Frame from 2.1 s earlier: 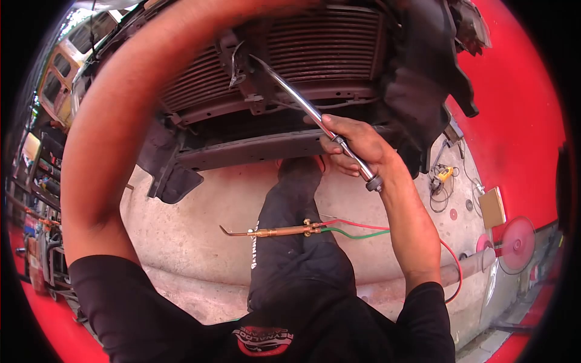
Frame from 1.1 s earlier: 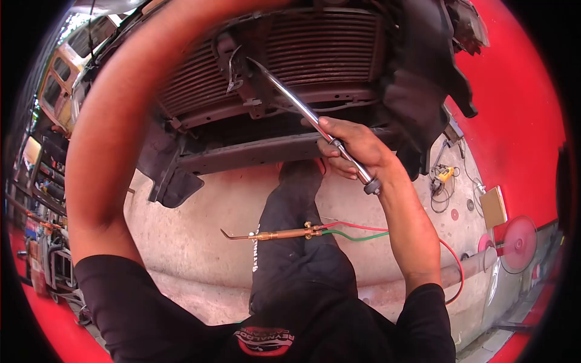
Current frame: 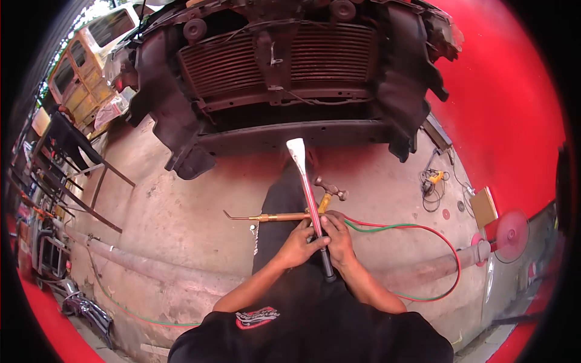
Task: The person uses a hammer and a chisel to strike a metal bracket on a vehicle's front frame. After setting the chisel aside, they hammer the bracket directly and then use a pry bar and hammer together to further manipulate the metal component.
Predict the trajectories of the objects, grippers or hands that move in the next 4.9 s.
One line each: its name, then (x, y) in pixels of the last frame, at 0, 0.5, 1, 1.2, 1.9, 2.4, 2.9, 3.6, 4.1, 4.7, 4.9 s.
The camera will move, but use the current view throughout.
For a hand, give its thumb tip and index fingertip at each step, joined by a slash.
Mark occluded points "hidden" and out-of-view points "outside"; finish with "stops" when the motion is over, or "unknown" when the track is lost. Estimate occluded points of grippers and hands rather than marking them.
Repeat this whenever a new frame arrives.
chrome flat-tipped chisel bar: (312, 209) (322, 215) (323, 193) (332, 210) (248, 248) (253, 275) (260, 255) (261, 251) (260, 250) (255, 255) (260, 251)
yellow-handled ball-peen hammer: (321, 211) (326, 218) (326, 199) (325, 209) (331, 207) (353, 195) (392, 212) hidden hidden hidden hidden
brass welding torch with red and green hoses: (275, 217) (275, 217) (275, 217) (275, 217) (286, 219) (314, 196) (367, 195) (362, 199) (360, 202) (353, 203) (361, 191)
left hand: (328, 241)/(324, 231) (323, 251)/(319, 239) (333, 237)/(344, 234) (337, 229)/(358, 219) (260, 249)/(255, 234) (265, 276)/(263, 268) (269, 261)/(270, 253) (271, 254)/(272, 248) (271, 251)/(269, 253) (269, 254)/(267, 256) (274, 250)/(272, 254)
right hand: (322, 219)/(316, 217) (324, 211)/(314, 216) (323, 190)/(313, 199) (329, 199)/(319, 197) (305, 221)/(310, 208) (337, 213)/(345, 204) (374, 221)/(386, 218) (349, 200)/(349, 204) (354, 201)/(352, 205) (357, 205)/(354, 206) (362, 202)/(361, 201)

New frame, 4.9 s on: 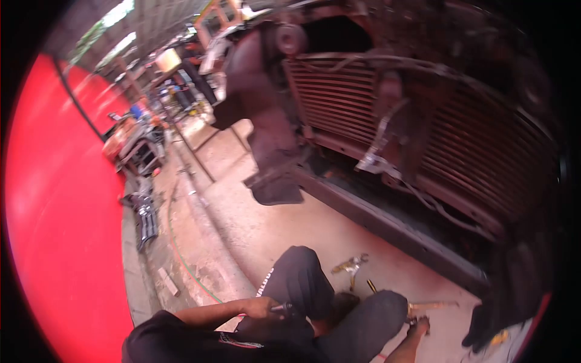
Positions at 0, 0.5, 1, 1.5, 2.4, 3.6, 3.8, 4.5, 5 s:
chrome flat-tipped chisel bar: (274, 309) (306, 307) (301, 307) (303, 304) (494, 255) (488, 227) (484, 226) (479, 231) (478, 231)
yellow-handled ball-peen hammer: hidden outside outside outside (372, 348) (457, 222) (493, 255) (460, 238) (469, 258)
left hand: (282, 320)/(283, 318) (309, 321)/(315, 311) (301, 324)/(319, 319) (303, 320)/(309, 309) (497, 303)/(506, 285) (506, 271)/(509, 251) (502, 274)/(505, 257) (501, 281)/(495, 259) (497, 279)/(497, 260)
right hand: (422, 317)/(423, 313) outside outside (368, 360)/(399, 353) (368, 350)/(377, 334) (462, 229)/(452, 223) (487, 248)/(486, 228) (460, 241)/(456, 231) (462, 253)/(451, 250)

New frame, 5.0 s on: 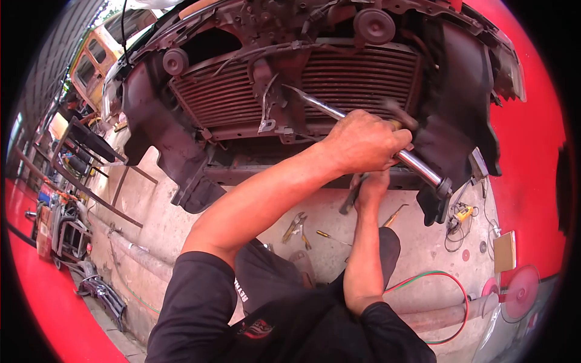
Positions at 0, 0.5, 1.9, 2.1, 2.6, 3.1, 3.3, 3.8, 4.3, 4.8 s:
chrome flat-tipped chisel bar: (365, 133) (365, 134) (367, 129) (367, 127) (372, 129) (373, 127) (374, 125) (369, 135) (369, 136) (371, 142)
yellow-handled ball-peen hammer: (377, 159) (369, 157) (360, 147) (358, 146) (352, 159) (368, 141) (370, 147) (385, 159) (386, 158) (357, 165)
right hand: (369, 158)/(360, 161) (366, 158)/(357, 163) (362, 153)/(353, 155) (357, 150)/(349, 154) (362, 157)/(358, 164) (371, 145)/(363, 151) (377, 149)/(367, 153) (386, 157)/(377, 158) (378, 156)/(369, 163) (368, 162)/(362, 168)

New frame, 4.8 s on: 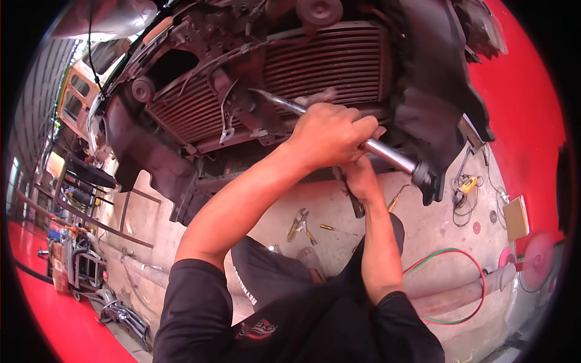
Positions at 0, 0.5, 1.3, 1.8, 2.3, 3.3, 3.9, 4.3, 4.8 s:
chrome flat-tipped chisel bar: (338, 129) (335, 133) (333, 127) (332, 123) (333, 125) (330, 120) (328, 118) (331, 123) (327, 124)
yellow-handled ball-peen hammer: (336, 154) (344, 142) (342, 144) (376, 132) (341, 148) (331, 146) (353, 135) (329, 146) (347, 144)
right hand: (347, 150)/(342, 156) (349, 139)/(342, 144) (345, 146)/(343, 148) (377, 131)/(361, 133) (352, 146)/(346, 151) (343, 143)/(338, 153) (349, 134)/(341, 141) (338, 143)/(331, 154) (342, 148)/(338, 144)

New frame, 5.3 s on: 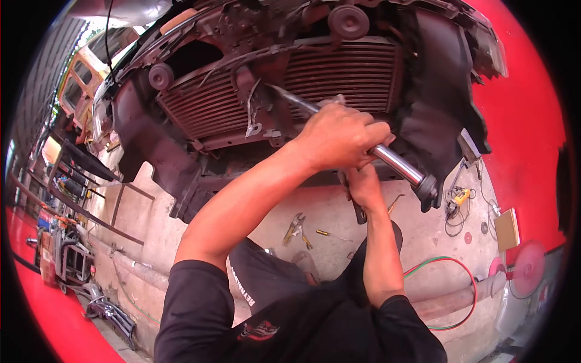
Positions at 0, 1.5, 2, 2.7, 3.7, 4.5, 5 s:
yellow-handled ball-peen hammer: (343, 162) (372, 140) (357, 150) (340, 163) (367, 143) (349, 158) (363, 149)
right hand: (354, 154)/(349, 161) (361, 142)/(354, 148) (360, 145)/(352, 156) (340, 160)/(338, 163) (363, 144)/(356, 147) (356, 151)/(355, 151) (366, 148)/(359, 154)

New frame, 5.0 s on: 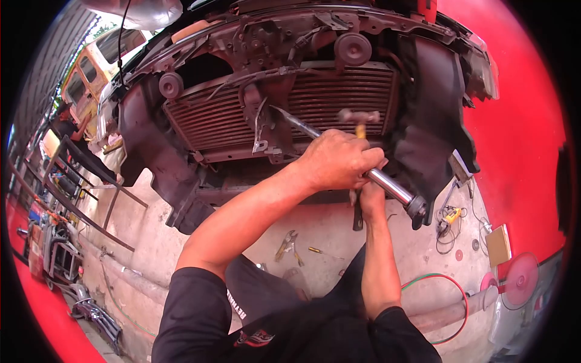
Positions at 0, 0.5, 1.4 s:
yellow-handled ball-peen hammer: (359, 169) (344, 175) (367, 158)
right hand: (361, 168)/(355, 173) (347, 171)/(348, 168) (374, 151)/(359, 154)

